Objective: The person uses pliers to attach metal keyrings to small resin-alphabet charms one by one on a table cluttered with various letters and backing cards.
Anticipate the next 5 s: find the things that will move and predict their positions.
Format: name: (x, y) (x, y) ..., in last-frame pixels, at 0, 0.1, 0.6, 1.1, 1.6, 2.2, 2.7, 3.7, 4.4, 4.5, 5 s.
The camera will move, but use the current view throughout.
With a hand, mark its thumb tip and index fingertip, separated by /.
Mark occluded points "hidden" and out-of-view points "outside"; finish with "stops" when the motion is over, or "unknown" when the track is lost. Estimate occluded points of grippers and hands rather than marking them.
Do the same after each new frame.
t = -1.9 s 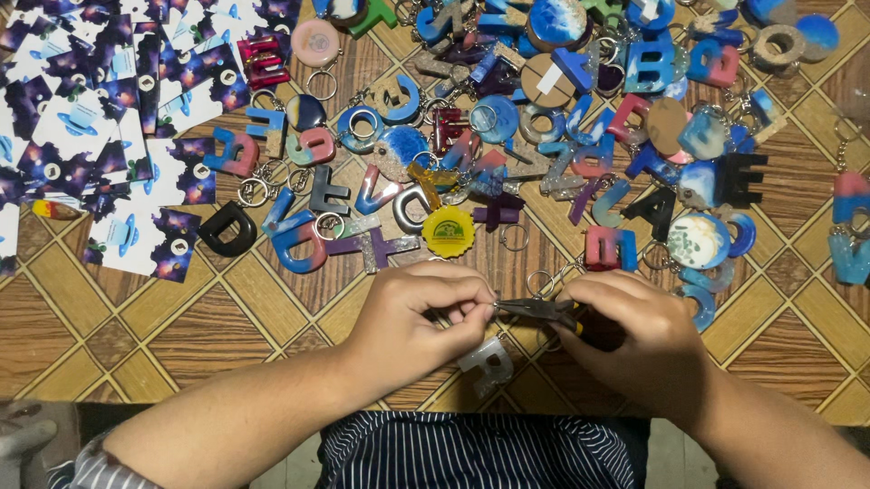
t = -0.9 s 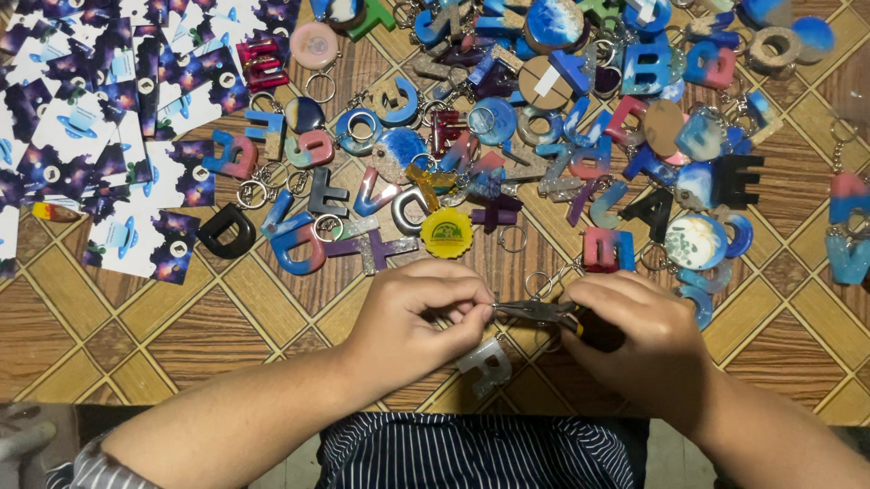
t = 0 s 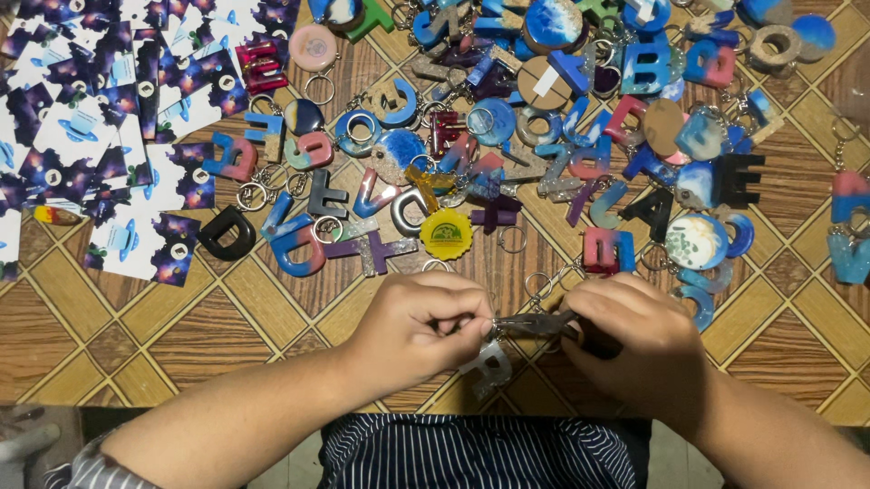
black needle-nose pliers: (549, 326) (550, 330) (553, 337) (554, 343) (559, 349) (563, 336) (569, 329) (563, 318) (560, 319) (562, 317) (574, 307)
metal keyring with short chain: (491, 326) (492, 328) (495, 335) (496, 340) (501, 348) (507, 336) (498, 331) (496, 320) (489, 313) (494, 311) (498, 307)
left hand: (496, 318)/(479, 343) (497, 322)/(481, 346) (499, 332)/(479, 350) (499, 341)/(476, 359) (503, 350)/(480, 367) (506, 374)/(514, 293) (502, 361)/(504, 301) (495, 352)/(505, 299) (484, 331)/(485, 296) (483, 332)/(487, 294) (486, 336)/(496, 295)
right hand: (564, 318)/(566, 316) (565, 320)/(566, 315) (566, 326)/(574, 314) (567, 329)/(592, 325) (582, 321)/(588, 323) (564, 335)/(573, 318) (568, 330)/(577, 316) (565, 311)/(571, 310) (561, 313)/(566, 315) (567, 311)/(572, 309) (576, 304)/(576, 299)

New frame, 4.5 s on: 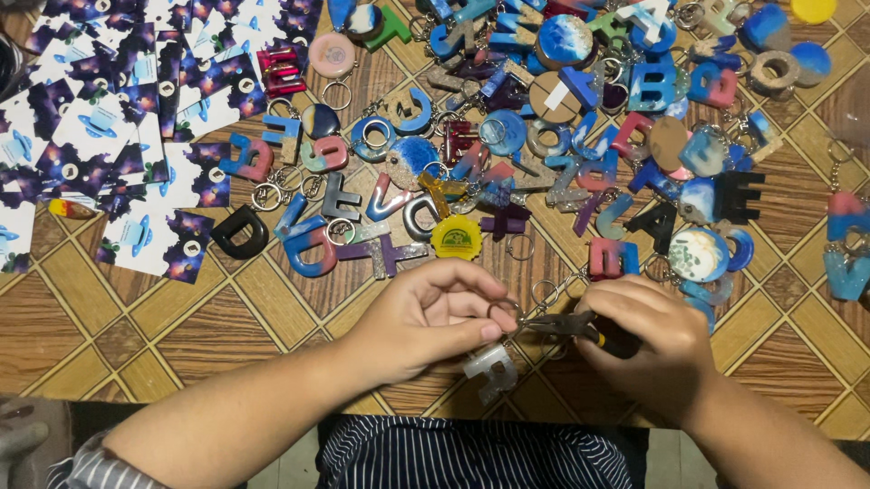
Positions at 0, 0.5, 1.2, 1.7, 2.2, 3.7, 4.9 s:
black needle-nose pliers: (571, 325) (583, 315) (566, 323) (564, 324) (594, 365) (620, 276) (594, 295)
metal keyring with short chain: (506, 316) (511, 312) (503, 301) (500, 299) (513, 317) (469, 247) (467, 247)
loose metal keyring: hidden hidden hidden hidden hidden (554, 338) (540, 325)
left hand: (497, 336)/(501, 299) (499, 340)/(509, 300) (498, 330)/(491, 310) (494, 326)/(482, 309) (511, 340)/(499, 331) (463, 274)/(455, 252) (469, 274)/(459, 249)
right hand: (576, 318)/(581, 317) (585, 313)/(585, 307) (574, 309)/(584, 311) (568, 316)/(579, 313) (564, 364)/(576, 348) (598, 304)/(635, 310) (555, 329)/(553, 326)

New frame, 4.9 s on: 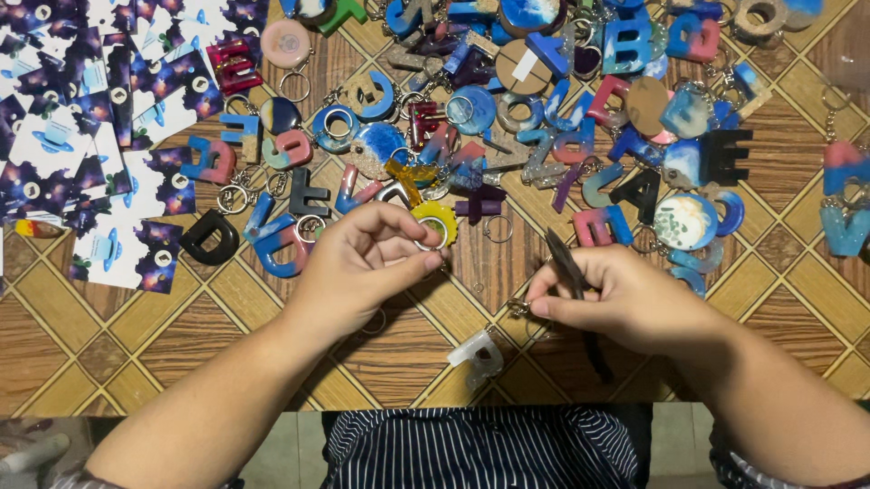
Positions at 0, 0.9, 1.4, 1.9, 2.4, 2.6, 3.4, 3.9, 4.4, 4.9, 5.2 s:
black needle-nose pliers: (571, 272) (575, 265) (566, 274) (554, 307) (553, 301) (542, 315) (581, 301) (630, 266) (624, 272) (607, 231) (595, 227)
metal keyring with short chain: (430, 234) (444, 253) (439, 247) (437, 242) (467, 272) (503, 325) (480, 303) (466, 267) (465, 262) (448, 251) (443, 252)
loose metal keyring: (518, 307) (524, 296) (524, 285) (518, 291) stops
left hand: (434, 261)/(422, 236) (447, 282)/(436, 252) (443, 279)/(429, 245) (439, 272)/(426, 242) (457, 294)/(465, 260) (484, 331)/(511, 309) (474, 336)/(487, 291) (457, 303)/(464, 261) (456, 299)/(459, 253) (452, 290)/(445, 246) (449, 282)/(444, 247)
right hand: (533, 309)/(532, 306) (535, 304)/(532, 295) (539, 294)/(548, 293) (556, 321)/(576, 330) (544, 329)/(550, 312) (526, 331)/(524, 323) (579, 317)/(599, 320) (639, 290)/(647, 290) (606, 289)/(595, 290) (619, 238)/(606, 239) (600, 281)/(545, 204)

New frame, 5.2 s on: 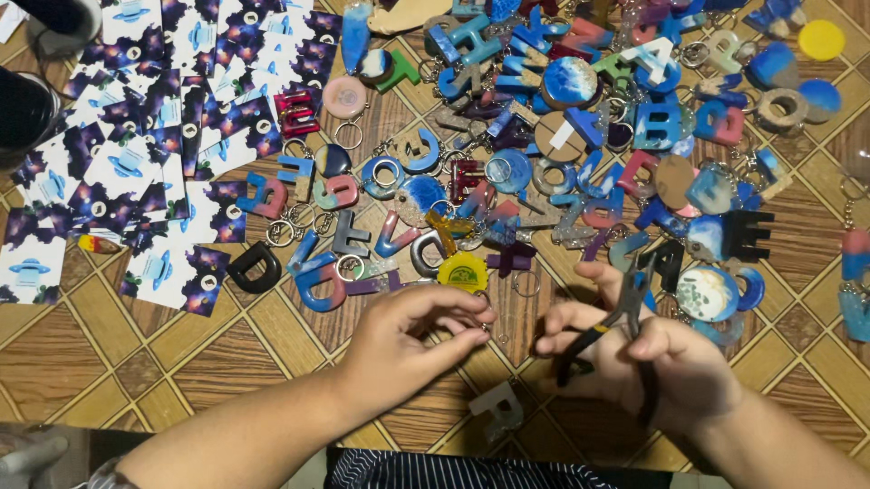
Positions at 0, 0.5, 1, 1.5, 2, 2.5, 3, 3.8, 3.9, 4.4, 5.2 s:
black needle-nose pliers: (629, 304) (605, 355) (573, 363) (580, 366) (556, 386) (551, 389) (545, 379) (560, 370) (561, 367) (562, 368) (546, 363)
metal keyring with short chain: (483, 311) (485, 316) (488, 332) (508, 343) (504, 348) (507, 352) (513, 353) (522, 357) (523, 355) (525, 355) (516, 347)
left hand: (486, 340)/(484, 306) (487, 347)/(488, 313) (490, 363)/(497, 304) (501, 375)/(513, 317) (499, 365)/(515, 310) (505, 374)/(515, 325) (510, 372)/(510, 329) (520, 371)/(514, 348) (519, 366)/(515, 344) (520, 368)/(521, 350) (518, 356)/(510, 349)
right hand: (633, 357)/(582, 276) (592, 383)/(540, 345) (570, 374)/(576, 347) (538, 360)/(535, 347) (524, 353)/(525, 344) (522, 348)/(533, 361) (523, 361)/(528, 359) (537, 348)/(534, 359) (543, 347)/(537, 357) (544, 346)/(538, 356) (517, 350)/(534, 359)

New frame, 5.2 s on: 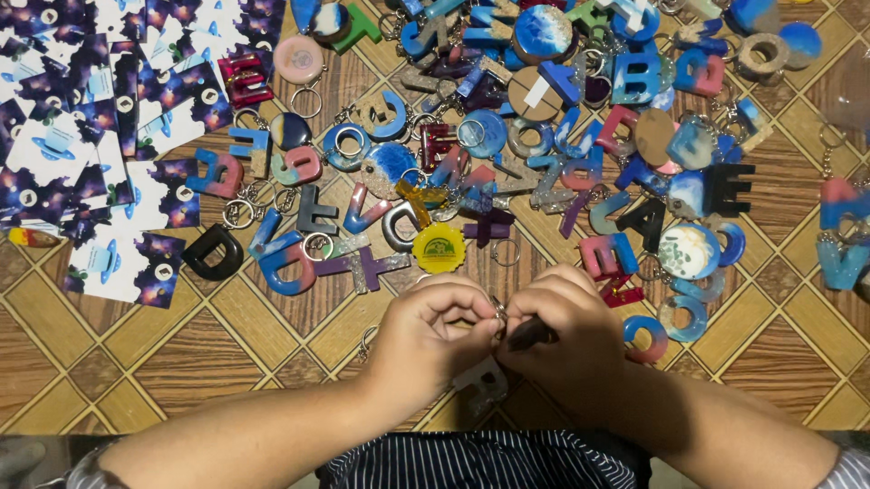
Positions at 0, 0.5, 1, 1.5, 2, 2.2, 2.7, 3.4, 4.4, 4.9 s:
black needle-nose pliers: (530, 333) (560, 335) (545, 323) (548, 321) (538, 355) (548, 348) (531, 332) (541, 349) (540, 339) (545, 311)
metal keyring with short chain: (499, 319) (505, 326) (505, 331) (508, 329) (503, 336) (507, 335) (501, 329) (502, 337) (504, 340) (508, 330)
left hand: (501, 328)/(492, 321) (509, 348)/(499, 337) (503, 334)/(498, 326) (500, 342)/(496, 333) (501, 342)/(493, 332) (504, 337)/(500, 331) (499, 339)/(493, 331) (503, 342)/(496, 334) (500, 340)/(499, 335) (505, 347)/(500, 338)
right hand: (500, 322)/(518, 330) (519, 327)/(503, 308) (507, 323)/(517, 315) (529, 319)/(523, 319) (510, 338)/(507, 322) (513, 337)/(518, 324) (507, 329)/(517, 321) (503, 335)/(507, 320) (505, 331)/(513, 321) (530, 323)/(526, 307)

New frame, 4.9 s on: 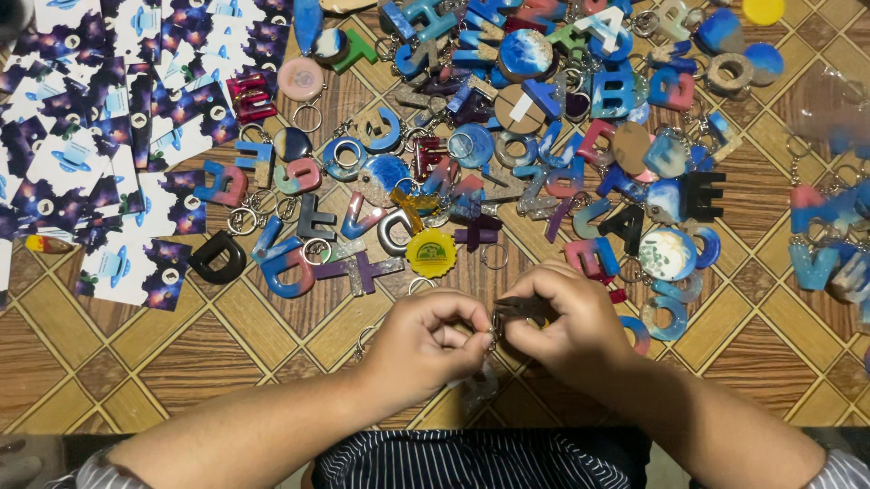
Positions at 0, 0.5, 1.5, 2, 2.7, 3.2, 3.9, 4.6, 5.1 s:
black needle-nose pliers: (530, 310) (549, 272) (542, 273) (537, 318) (537, 316) (518, 352) (512, 383) (544, 337) (544, 336)
metal keyring with short chain: (495, 327) (483, 316) (479, 306) (485, 308) (486, 314) (492, 323) (497, 335) (501, 322) (496, 322)
left hand: (492, 343)/(487, 334) (478, 315)/(473, 308) (472, 301)/(469, 298) (470, 300)/(467, 297) (478, 320)/(478, 315) (486, 333)/(480, 330) (491, 343)/(484, 344) (493, 327)/(497, 316) (490, 331)/(492, 301)
right hand: (516, 321)/(512, 306) (544, 281)/(541, 261) (535, 285)/(534, 270) (492, 335)/(493, 308) (493, 327)/(501, 315) (489, 330)/(506, 322) (502, 347)/(508, 338) (501, 326)/(509, 316) (500, 328)/(503, 318)

